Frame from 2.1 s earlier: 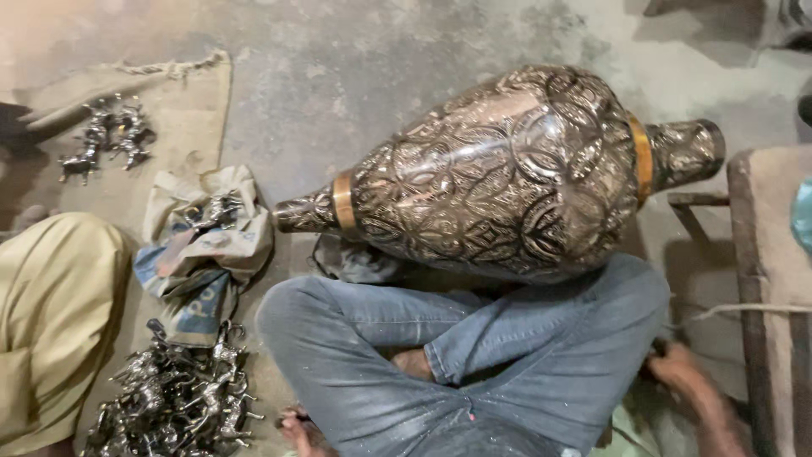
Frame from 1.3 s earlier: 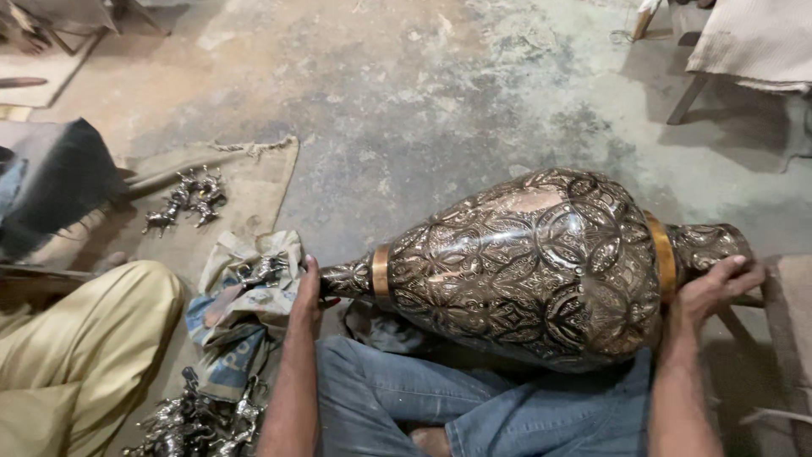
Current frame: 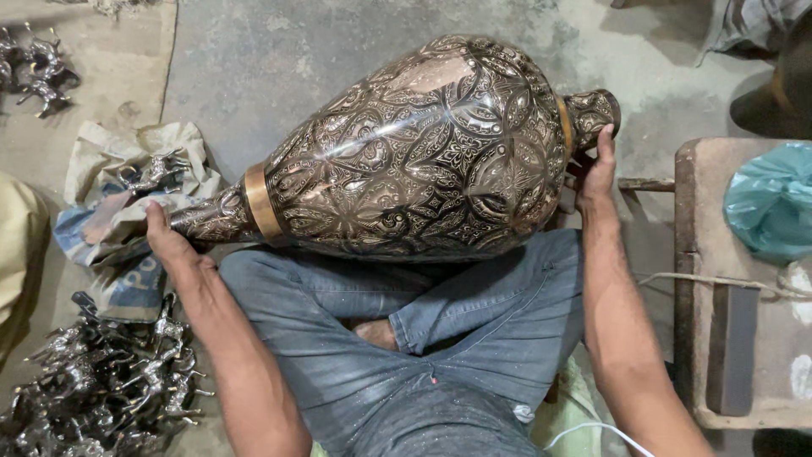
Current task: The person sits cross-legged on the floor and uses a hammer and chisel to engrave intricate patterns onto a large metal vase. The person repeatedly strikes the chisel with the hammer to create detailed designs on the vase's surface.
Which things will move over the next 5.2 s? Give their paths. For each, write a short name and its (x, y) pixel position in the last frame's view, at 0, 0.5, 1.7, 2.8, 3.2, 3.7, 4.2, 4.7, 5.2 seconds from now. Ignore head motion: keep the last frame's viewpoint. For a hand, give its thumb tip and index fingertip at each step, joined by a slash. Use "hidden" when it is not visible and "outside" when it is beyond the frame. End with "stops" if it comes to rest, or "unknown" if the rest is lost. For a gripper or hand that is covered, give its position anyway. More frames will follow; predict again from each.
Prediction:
small metal chisel with red band: hidden (147, 271) (243, 383) hidden hidden (167, 302) (172, 301) (178, 301) (184, 300)
wooden stick mallet: hidden hidden (637, 291) (653, 271) (707, 275) (662, 134) (653, 119) (647, 111) (720, 160)
left hand: (144, 198)/(170, 185) (145, 255)/(134, 256) (235, 363)/(245, 360) (315, 422)/(315, 409) (271, 417)/(289, 396) (120, 302)/(153, 300) (121, 234)/(135, 198) (120, 235)/(139, 200) (214, 293)/(184, 290)
right hand: (613, 130)/(594, 128) (609, 253)/(599, 242) (607, 340)/(609, 334) (588, 299)/(615, 298) (609, 282)/(631, 281) (626, 143)/(630, 133) (608, 126)/(613, 141) (608, 117)/(612, 128) (614, 211)/(637, 193)

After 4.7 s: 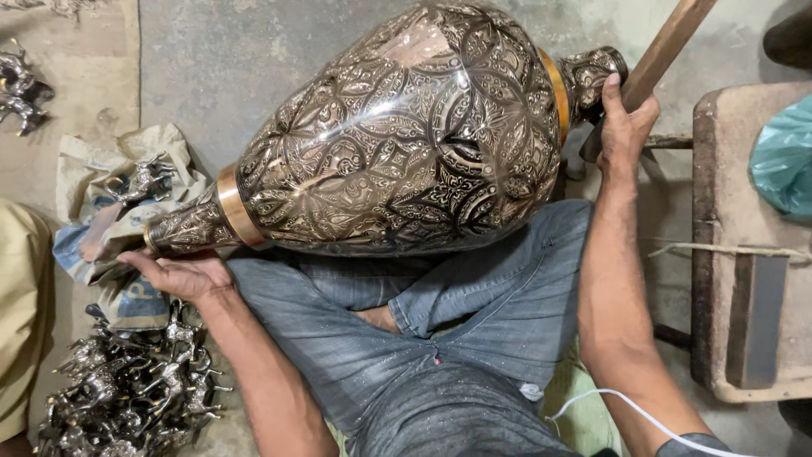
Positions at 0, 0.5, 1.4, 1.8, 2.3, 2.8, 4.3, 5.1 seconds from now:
small metal chisel with red band: (190, 307) (195, 306) (389, 149) (419, 133) (423, 127) (422, 128) hidden (441, 119)
wooden stick mallet: (653, 66) (733, 119) (648, 115) (602, 113) (557, 104) (532, 91) (481, 106) (582, 78)
left hand: (120, 254)/(133, 214) (222, 297)/(194, 296) (402, 157)/(384, 124) (439, 142)/(429, 105) (436, 140)/(426, 101) (435, 140)/(421, 103) (431, 135)/(434, 119) (434, 136)/(438, 119)
right hand: (610, 77)/(615, 87) (618, 181)/(642, 159) (659, 206)/(681, 179) (637, 181)/(665, 139) (648, 145)/(662, 109) (615, 115)/(629, 92) (636, 137)/(624, 99) (591, 126)/(585, 92)

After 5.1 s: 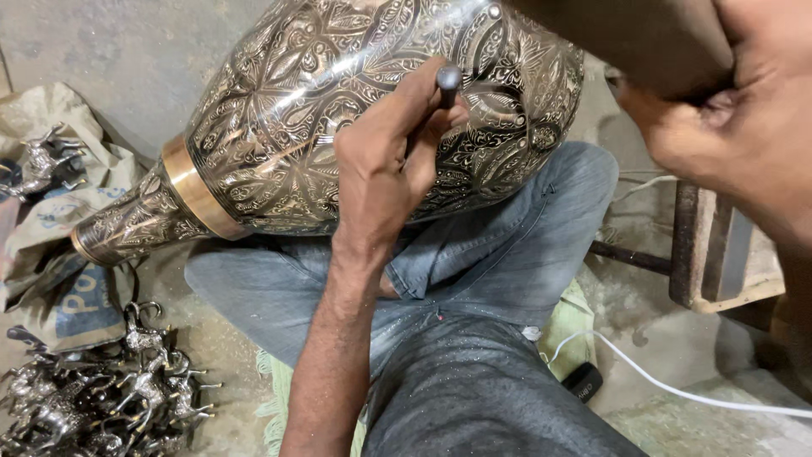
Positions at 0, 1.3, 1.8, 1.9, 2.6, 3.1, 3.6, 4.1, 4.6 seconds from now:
small metal chisel with red band: (448, 86) (466, 94) (455, 87) (449, 84) (461, 87) (466, 92) (456, 92) (446, 91) (482, 94)
wooden stick mallet: (628, 36) (562, 56) (739, 47) (717, 53) (711, 58) (715, 58) (516, 69) (571, 68) (612, 82)
left hand: (438, 108)/(445, 87) (455, 112)/(468, 73) (447, 104)/(457, 59) (444, 103)/(452, 55) (452, 113)/(456, 77) (447, 114)/(463, 78) (455, 119)/(475, 87) (434, 117)/(449, 79) (450, 114)/(480, 78)
right hand: (635, 95)/(629, 53) (679, 103)/(670, 74) (655, 76)/(664, 68) (656, 81)/(663, 72) (659, 102)/(659, 80) (661, 108)/(657, 79) (649, 117)/(634, 74) (641, 118)/(635, 67) (634, 120)/(638, 77)

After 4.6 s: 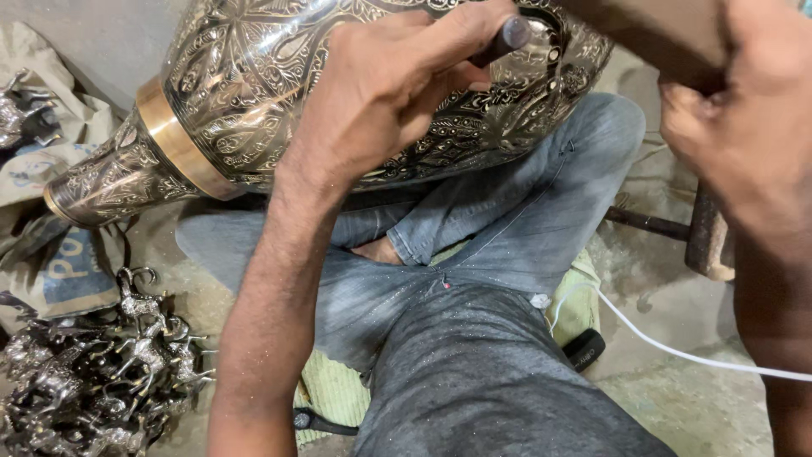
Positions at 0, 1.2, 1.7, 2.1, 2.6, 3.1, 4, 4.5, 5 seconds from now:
small metal chisel with red band: (500, 42) (509, 51) (452, 37) (421, 61) (427, 54) (435, 54) (447, 55) stops
wooden stick mallet: (647, 32) (762, 51) (662, 36) (680, 24) (587, 30) (512, 34) (638, 32) (671, 34) (754, 41)
left hand: (460, 69)/(501, 20) (456, 69)/(496, 34) (453, 68)/(460, 17) (448, 51)/outside (445, 63)/(427, 20) (440, 71)/(436, 48) (434, 77)/(439, 42) (439, 80)/(434, 51) (447, 72)/(458, 36)
right hand: (667, 78)/(680, 24) (682, 76)/(701, 39) (677, 81)/(694, 29) (681, 62)/(691, 21) (684, 60)/(691, 27) (686, 59)/(689, 37) (687, 64)/(688, 59) (697, 78)/(696, 81) (680, 87)/(686, 75)

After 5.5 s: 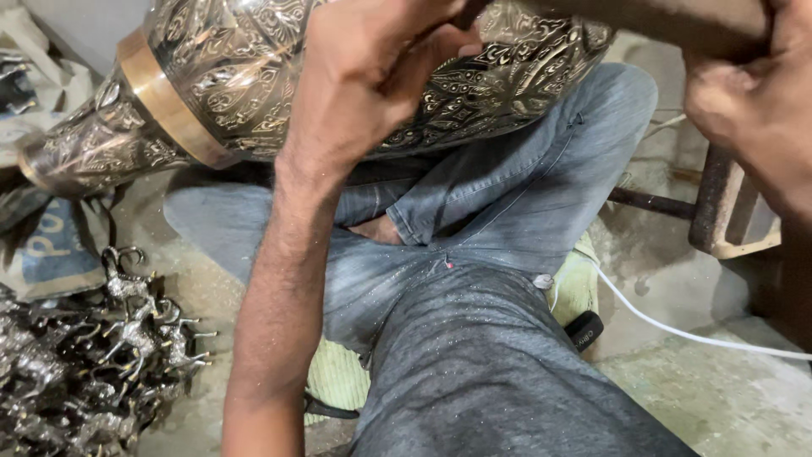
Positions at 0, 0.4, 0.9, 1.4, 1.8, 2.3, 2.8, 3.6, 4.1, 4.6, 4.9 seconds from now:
small metal chisel with red band: (471, 13) (510, 16) (519, 21) (511, 32) (513, 26) (411, 35) (402, 49) hidden hidden hidden outside
wooden stick mallet: (660, 18) (672, 44) (697, 55) (644, 46) (668, 53) (735, 44) hidden hidden hidden hidden (740, 25)
left hand: (466, 38)/outside (478, 45)/outside (428, 48)/outside (449, 30)/outside (448, 39)/(480, 9) (433, 47)/(406, 5) (429, 52)/(401, 22) (439, 38)/(426, 10) (451, 32)/(442, 10) outside (496, 17)/outside
right hand: (675, 74)/(691, 41) (690, 46)/(681, 34) (681, 106)/(692, 70) (674, 109)/(683, 66) (678, 115)/(687, 63) (675, 102)/(672, 63) (673, 88)/(667, 59) (674, 80)/(666, 66) (682, 69)/(672, 65) (683, 55)/(669, 57) (676, 97)/(696, 85)

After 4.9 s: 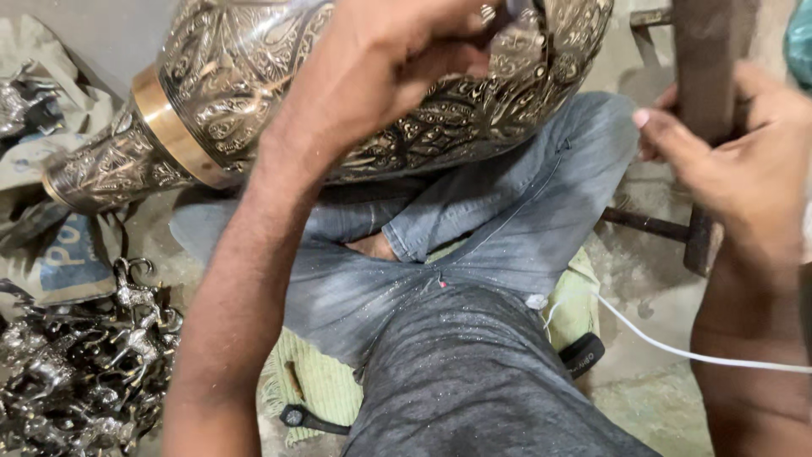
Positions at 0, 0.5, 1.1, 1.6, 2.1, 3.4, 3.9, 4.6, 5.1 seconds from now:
small metal chisel with red band: (504, 15) (527, 64) (531, 62) (538, 59) (538, 56) (544, 91) (541, 90) (536, 96) (533, 101)
wooden stick mallet: (708, 57) (598, 64) (681, 78) (745, 85) (640, 94) (668, 91) (723, 78) (580, 110) (626, 118)
left hand: (473, 55)/(490, 20) (483, 72)/(526, 43) (483, 74)/(526, 38) (492, 70)/(535, 39) (498, 68)/(541, 32) (500, 94)/(549, 75) (509, 106)/(552, 76) (505, 111)/(541, 92) (498, 99)/(552, 82)
right hand: (653, 122)/(672, 111) (646, 142)/(667, 118) (645, 136)/(662, 134) (652, 138)/(678, 144) (640, 146)/(663, 135) (630, 128)/(647, 124) (626, 138)/(644, 137) (640, 145)/(664, 134) (643, 156)/(661, 156)

